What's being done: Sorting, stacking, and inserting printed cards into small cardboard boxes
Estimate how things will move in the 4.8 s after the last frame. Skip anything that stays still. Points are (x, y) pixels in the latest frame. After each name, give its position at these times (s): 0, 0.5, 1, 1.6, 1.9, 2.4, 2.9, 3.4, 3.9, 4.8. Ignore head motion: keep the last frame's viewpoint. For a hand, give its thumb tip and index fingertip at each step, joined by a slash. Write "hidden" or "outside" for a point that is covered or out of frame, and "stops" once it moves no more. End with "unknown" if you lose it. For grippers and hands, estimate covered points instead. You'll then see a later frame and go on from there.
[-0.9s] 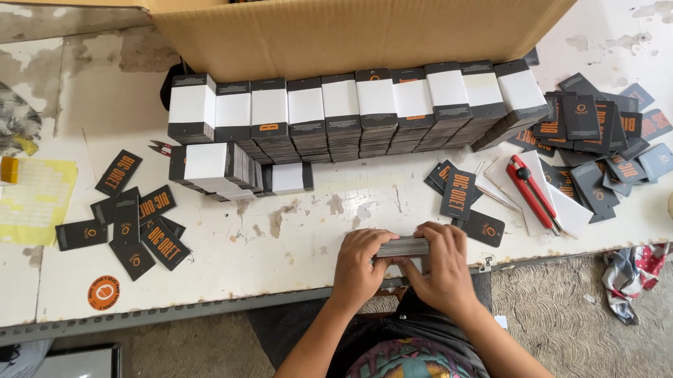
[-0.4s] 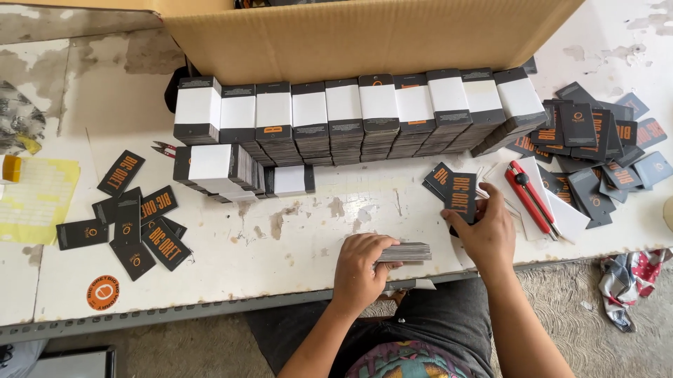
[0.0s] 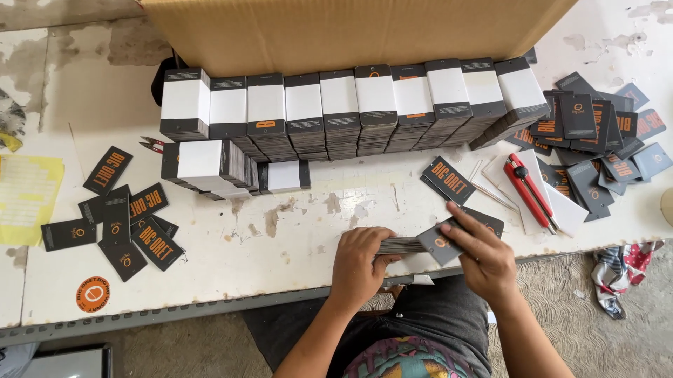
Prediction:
stack of black printed cards: (400, 246) (397, 245) (401, 247) (401, 247) (400, 250) (396, 246) (399, 246) (402, 247) (402, 245) (404, 259)
black card with orange print: (443, 242) (428, 247) (413, 236) hidden hidden hidden hidden hidden hidden hidden
black card with orange print: (450, 178) (450, 178) (450, 178) (450, 178) (450, 178) (450, 178) (450, 178) (450, 184) (443, 214) (441, 226)
left hand: (397, 253)/(394, 236) (400, 254)/(394, 235) (400, 257)/(383, 233) (402, 255)/(378, 219) (402, 261)/(388, 230) (369, 259)/(384, 239) (375, 250)/(389, 237) (376, 248)/(388, 238) (376, 248)/(389, 236) (371, 256)/(389, 254)
right hand: (463, 243)/(439, 230) (440, 255)/(430, 239) (431, 241)/(425, 235) (405, 258)/(405, 240) (404, 262)/(401, 240) (401, 253)/(400, 233) (405, 249)/(402, 235) (454, 207)/(458, 189) (453, 226)/(454, 203) (451, 239)/(459, 219)

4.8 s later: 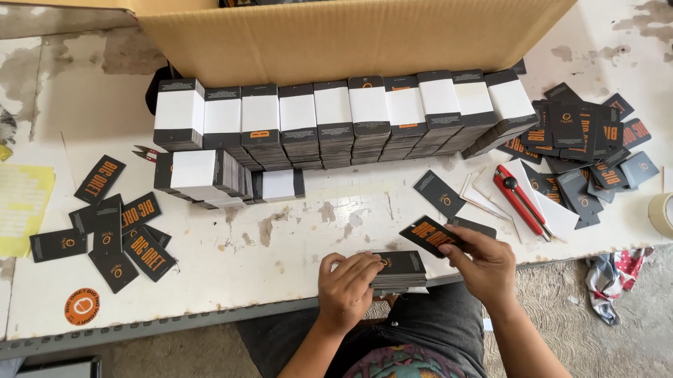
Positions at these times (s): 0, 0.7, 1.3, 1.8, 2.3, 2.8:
black card with orange print: (432, 237) (444, 223) (419, 215) (481, 187) hidden hidden
right hand: (443, 249)/(450, 229) (449, 248)/(429, 228) (426, 243)/(430, 213) (479, 216)/(495, 184) (568, 174)/(586, 161) (535, 135)/(532, 130)

